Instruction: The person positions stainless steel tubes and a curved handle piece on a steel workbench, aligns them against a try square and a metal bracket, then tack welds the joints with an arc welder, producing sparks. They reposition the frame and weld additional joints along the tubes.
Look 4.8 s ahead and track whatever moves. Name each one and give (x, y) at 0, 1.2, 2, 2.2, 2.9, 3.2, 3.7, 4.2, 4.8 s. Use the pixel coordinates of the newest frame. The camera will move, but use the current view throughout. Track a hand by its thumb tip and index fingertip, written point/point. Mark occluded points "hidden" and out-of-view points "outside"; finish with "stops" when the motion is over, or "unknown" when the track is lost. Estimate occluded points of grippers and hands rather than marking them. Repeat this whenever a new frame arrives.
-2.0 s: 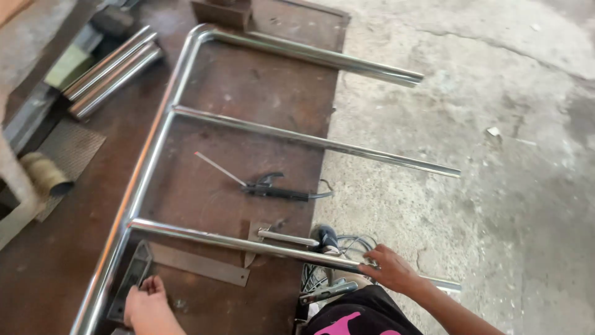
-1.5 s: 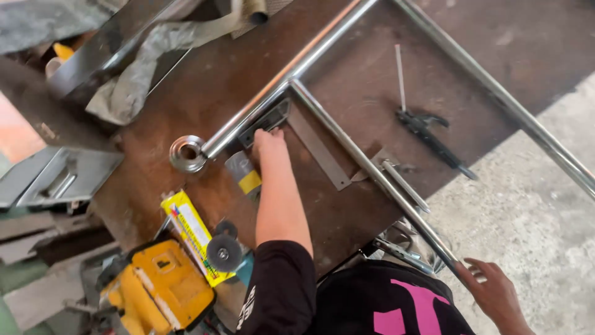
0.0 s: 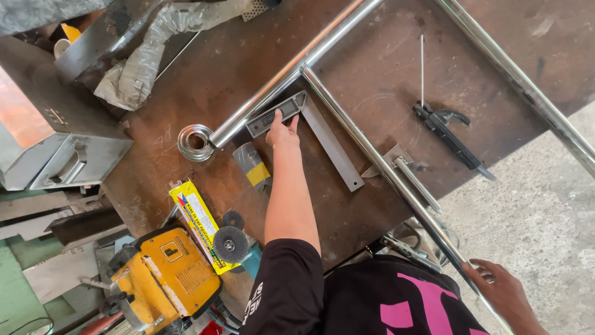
stainless steel tube railing frame: (521, 81) (533, 101) (534, 102) (534, 101) (520, 82) (519, 83) (524, 88) (525, 97) (525, 95)
left hand: (275, 114)/(279, 119) (274, 112)/(282, 115) (273, 112)/(282, 112) (273, 112)/(281, 113) (252, 98)/(248, 105) (243, 98)/(242, 108) stops
right hand: (466, 270)/(471, 266) (463, 281)/(468, 277) (460, 294)/(469, 297) (459, 293)/(469, 297) (456, 283)/(468, 290) (457, 283)/(471, 295) (458, 288)/(474, 296) (461, 297)/(478, 306) (458, 292)/(475, 301)

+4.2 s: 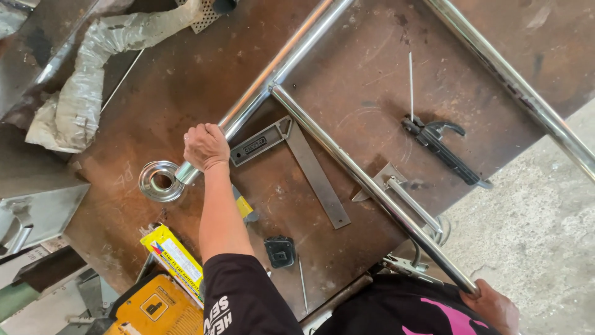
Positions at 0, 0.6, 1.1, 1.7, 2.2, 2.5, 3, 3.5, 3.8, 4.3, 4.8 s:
stainless steel tube railing frame: (516, 88) (515, 86) (509, 79) (506, 66) (503, 67) (504, 63) (506, 64) (513, 72) (518, 79) (561, 78) (561, 78)
metal try square: (301, 149) (301, 149) (301, 149) (296, 145) (294, 149) (294, 138) (285, 126) (285, 126) (285, 128) (302, 148) (522, 264)
left hand: (205, 125)/(208, 133) (204, 122)/(207, 131) (203, 122)/(204, 130) (254, 152)/(241, 137) (230, 145)/(224, 136) (228, 136)/(229, 137) (221, 140)/(232, 138) (222, 140)/(233, 138) (221, 142)/(232, 138) (214, 146)/(224, 137) (409, 214)/(416, 204)
right hand: (462, 291)/(480, 298) (459, 287)/(476, 294) (462, 286)/(478, 292) (451, 285)/(471, 300) (450, 282)/(469, 296) (452, 282)/(471, 297) (453, 282)/(473, 298) (453, 285)/(471, 300) (452, 287)/(470, 300) (513, 313)/(516, 311) outside

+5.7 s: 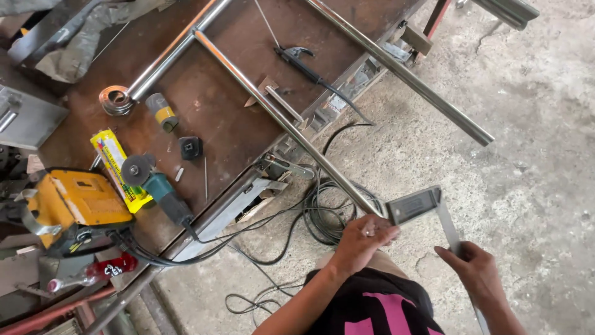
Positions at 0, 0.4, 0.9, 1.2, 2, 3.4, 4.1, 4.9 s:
stainless steel tube railing frame: (386, 59) (386, 59) (386, 59) (386, 59) (386, 59) (336, 36) (357, 24) (385, 46)
metal try square: (444, 216) (441, 257) (524, 222) outside outside outside outside outside
left hand: (394, 237)/(395, 230) (384, 254)/(391, 261) (490, 252)/(488, 246) outside outside/(593, 52) (481, 139)/(468, 149) (483, 125)/(476, 137) (483, 262)/(495, 274)
right hand: (439, 253)/(447, 260) (455, 293)/(460, 278) (533, 238)/(545, 200) outside outside outside outside (555, 95)/(555, 97)

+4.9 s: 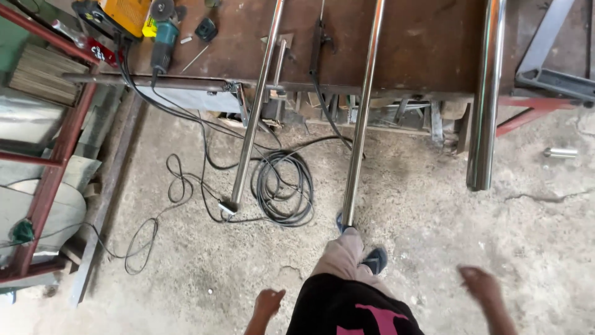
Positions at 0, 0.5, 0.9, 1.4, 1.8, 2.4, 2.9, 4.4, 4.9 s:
stainless steel tube railing frame: (367, 84) (367, 84) (367, 84) (367, 84) (367, 78) (368, 84) (369, 83) (383, 93) (400, 71)
left hand: (284, 291)/(279, 305) (268, 263)/(266, 267) (242, 239)/(241, 245) (237, 226)/(238, 230) (231, 190)/(240, 196) (240, 191)/(244, 195) (240, 191)/(244, 195) (245, 195)/(245, 199) (252, 202)/(242, 201)
right hand: (461, 270)/(462, 274) (425, 300)/(426, 303) (394, 249)/(395, 254) (365, 215)/(357, 226) (350, 211)/(352, 221) (352, 208)/(352, 218) (351, 208)/(350, 217) (513, 216)/(514, 222) (485, 184)/(499, 184)

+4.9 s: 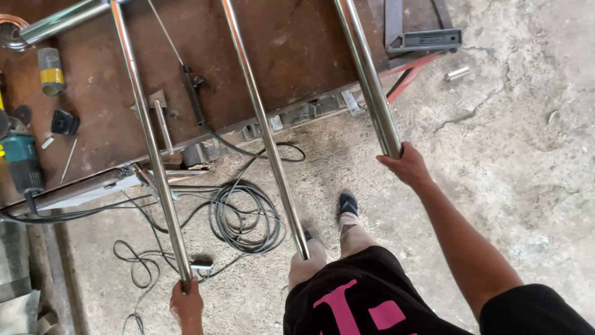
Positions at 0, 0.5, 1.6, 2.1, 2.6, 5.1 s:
stainless steel tube railing frame: (256, 98) (259, 98) (252, 108) (235, 64) (219, 44) hidden
left hand: (194, 279)/(184, 282) (198, 282)/(188, 284) (117, 322)/(98, 325) outside outside outside
right hand: (380, 161)/(392, 152) (383, 163)/(394, 156) (414, 150)/(421, 97) (467, 40)/(454, 46) outside unknown

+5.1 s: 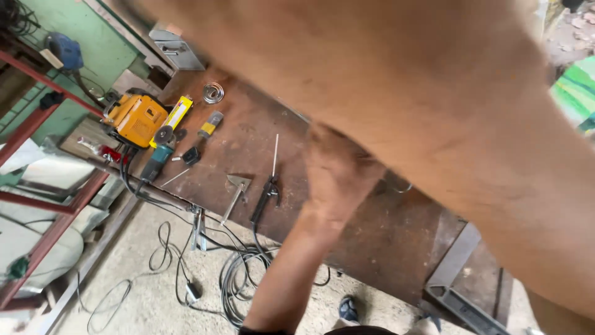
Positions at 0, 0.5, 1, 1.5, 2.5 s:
stainless steel tube railing frame: hidden (316, 65) (320, 67) (339, 72) (304, 65)
left hand: (395, 124)/(367, 155) (371, 113)/(342, 131) (378, 119)/(353, 131) (392, 100)/(379, 91) (275, 151)/(267, 153)

